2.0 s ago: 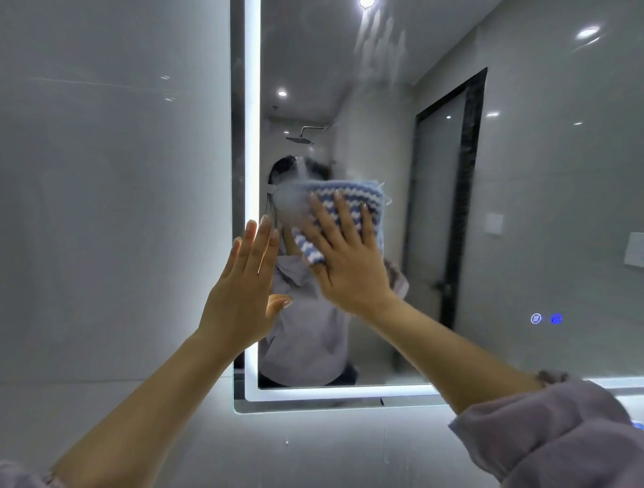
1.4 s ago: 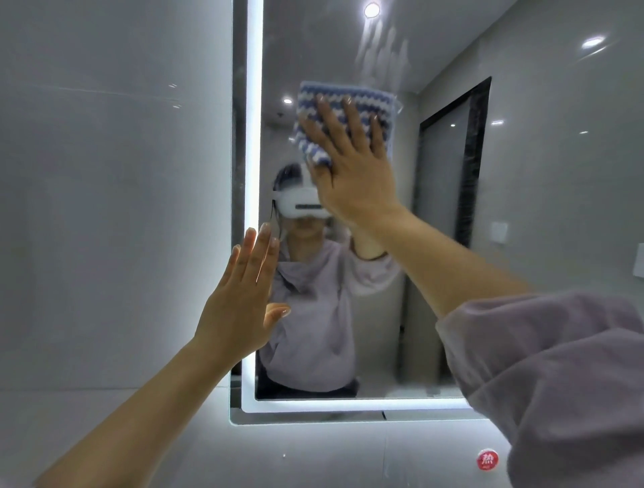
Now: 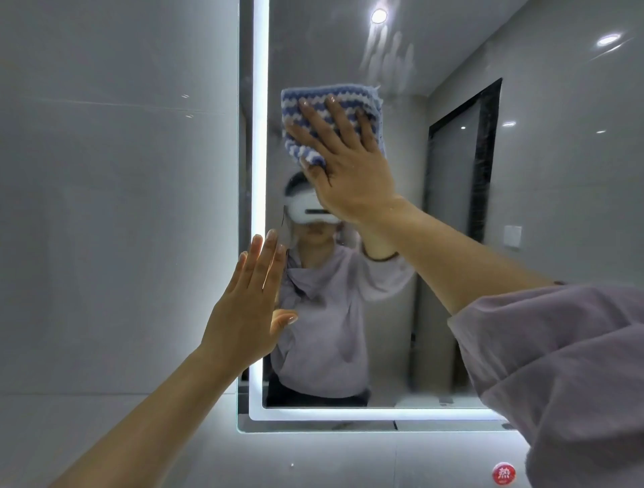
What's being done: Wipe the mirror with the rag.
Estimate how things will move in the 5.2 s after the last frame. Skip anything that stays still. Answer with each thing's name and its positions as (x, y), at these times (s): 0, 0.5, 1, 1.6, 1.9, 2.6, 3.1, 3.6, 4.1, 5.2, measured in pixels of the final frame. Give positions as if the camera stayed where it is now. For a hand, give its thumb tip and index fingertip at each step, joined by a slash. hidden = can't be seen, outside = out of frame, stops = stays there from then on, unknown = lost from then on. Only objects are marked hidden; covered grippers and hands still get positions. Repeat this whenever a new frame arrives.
blue and white striped rag: (332, 125) (334, 137) (325, 162) (405, 93) (398, 124) (362, 136) (301, 107) (466, 86) (335, 68) (426, 54)
left hand: (298, 315)/(278, 249) (300, 314)/(280, 249) (300, 315)/(280, 249) (306, 298)/(278, 234) (299, 233)/(252, 156) (315, 255)/(261, 163) stops
right hand: (309, 156)/(298, 117) (307, 171)/(298, 132) (307, 197)/(290, 163) (366, 119)/(385, 69) (354, 153)/(369, 103) (327, 168)/(331, 120) (277, 135)/(271, 91) (427, 111)/(446, 62) (298, 101)/(300, 52) (382, 75)/(402, 25)

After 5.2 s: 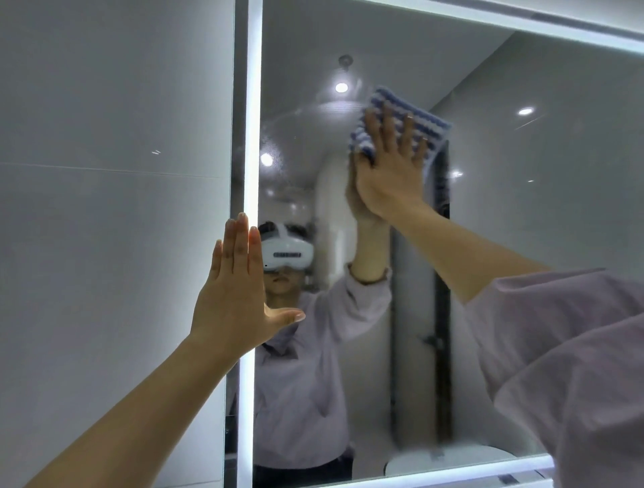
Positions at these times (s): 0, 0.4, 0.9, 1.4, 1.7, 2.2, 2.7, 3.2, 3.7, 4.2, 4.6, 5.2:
blue and white striped rag: (399, 131) (294, 123) (418, 106) (287, 187) (367, 185) (464, 201) (370, 258) (507, 235) (398, 264) (386, 284) (415, 276) (529, 258)
left hand: (308, 312)/(249, 224) (307, 314)/(253, 225) (309, 311)/(250, 223) (313, 313)/(253, 223) (307, 313)/(252, 225) (308, 313)/(251, 224) (307, 318)/(254, 226) (308, 315)/(252, 224) (304, 317)/(252, 227) (300, 317)/(254, 226) (300, 319)/(250, 232) (426, 325)/(364, 272)
right hand: (361, 146)/(376, 107) (271, 150)/(264, 111) (386, 122)/(399, 85) (260, 216)/(255, 177) (344, 211)/(337, 173) (433, 212)/(457, 178) (347, 286)/(341, 248) (481, 253)/(491, 220) (361, 292)/(373, 247) (364, 314)/(360, 272) (396, 302)/(390, 264) (501, 284)/(506, 244)

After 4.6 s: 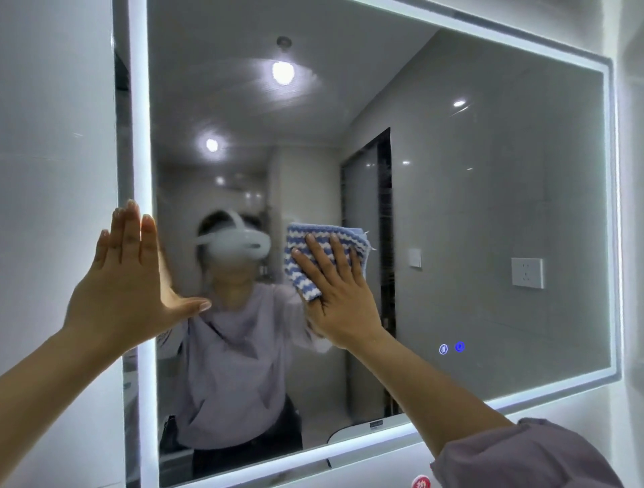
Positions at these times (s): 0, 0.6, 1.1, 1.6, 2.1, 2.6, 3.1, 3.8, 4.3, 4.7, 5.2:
blue and white striped rag: (326, 260) (433, 239) (437, 239) (434, 239) (353, 205) (372, 175) (406, 177) (326, 164) (428, 150) (303, 160) (350, 125)
left hand: (204, 309)/(144, 220) (326, 305)/(269, 258) (333, 306)/(291, 236) (303, 324)/(276, 229) (304, 332)/(275, 234) (317, 312)/(283, 224) (322, 309)/(289, 221) (321, 300)/(285, 223) (324, 300)/(285, 223) (320, 300)/(282, 222) (324, 305)/(283, 223)
right hand: (308, 286)/(301, 249) (410, 264)/(413, 227) (416, 262)/(415, 228) (409, 263)/(416, 227) (330, 231)/(327, 192) (352, 197)/(350, 161) (374, 196)/(385, 159) (312, 190)/(300, 155) (399, 161)/(415, 128) (277, 186)/(271, 146) (328, 145)/(321, 109)

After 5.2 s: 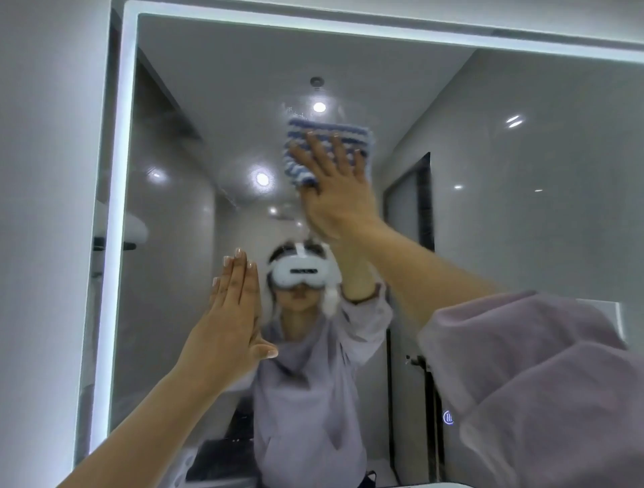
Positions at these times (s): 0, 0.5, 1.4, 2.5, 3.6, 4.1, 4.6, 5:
blue and white striped rag: (327, 154) (405, 158) (355, 127) (340, 169) (351, 246) (355, 256) (516, 241) (432, 247)
left hand: (290, 350)/(243, 259) (289, 345)/(241, 259) (288, 345)/(241, 258) (288, 347)/(243, 258) (276, 356)/(248, 261) (263, 361)/(241, 266) (261, 366)/(244, 263) (267, 357)/(243, 265)
right hand: (303, 176)/(295, 140) (369, 172)/(382, 135) (329, 147)/(325, 112) (318, 189)/(311, 156) (324, 274)/(318, 237) (338, 281)/(330, 247) (485, 255)/(502, 226) (398, 267)/(410, 231)

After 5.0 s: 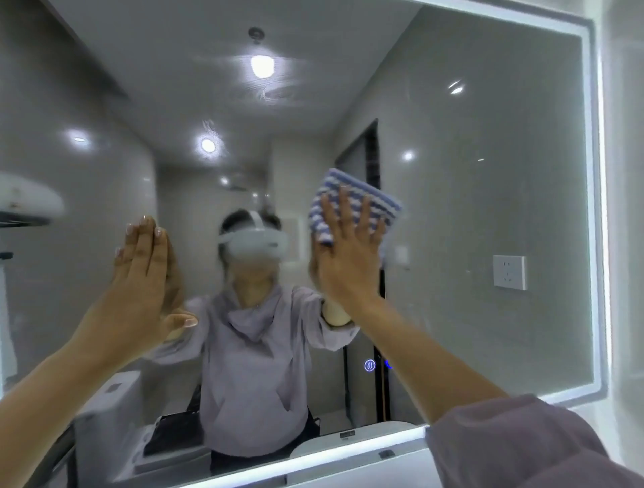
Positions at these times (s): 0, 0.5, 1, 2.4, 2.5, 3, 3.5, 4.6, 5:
blue and white striped rag: (353, 208) (306, 236) (426, 236) (420, 261) (418, 260) (428, 262) (426, 262) (457, 308) (454, 311)
left hand: (191, 327)/(152, 232) (189, 327)/(152, 232) (206, 318)/(151, 226) (181, 336)/(163, 228) (177, 337)/(146, 234) (285, 361)/(241, 277) (342, 361)/(312, 264) (333, 366)/(311, 269) (335, 366)/(311, 270)
right hand: (321, 230)/(333, 192) (288, 264)/(281, 229) (400, 251)/(415, 221) (397, 285)/(400, 248) (398, 285)/(398, 248) (410, 285)/(399, 251) (410, 284)/(395, 256) (433, 333)/(436, 297) (424, 332)/(438, 298)

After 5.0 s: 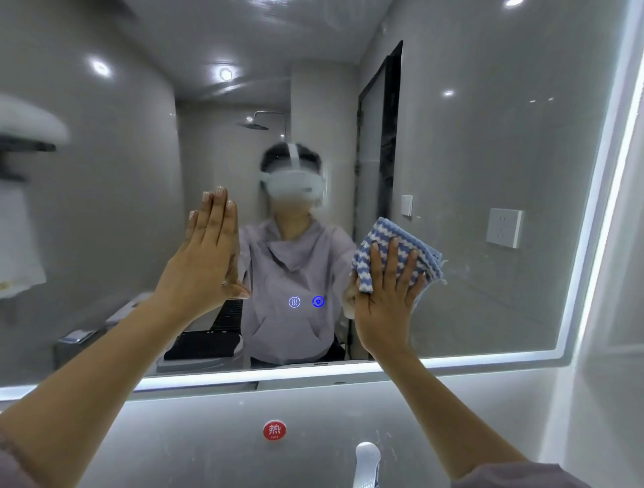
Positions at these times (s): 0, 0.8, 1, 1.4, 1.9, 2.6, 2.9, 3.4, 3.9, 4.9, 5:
blue and white striped rag: (396, 259) (326, 248) (405, 246) (420, 269) (344, 348) (397, 334) (356, 304) (378, 264) (452, 251) (465, 230) (465, 230)
right hand: (362, 277)/(381, 243) (311, 274)/(304, 238) (377, 270)/(388, 235) (391, 281)/(411, 252) (323, 374)/(324, 338) (371, 358)/(379, 321) (329, 327)/(332, 291) (353, 287)/(358, 253) (416, 257)/(446, 238) (442, 249)/(449, 219) (441, 250)/(451, 222)

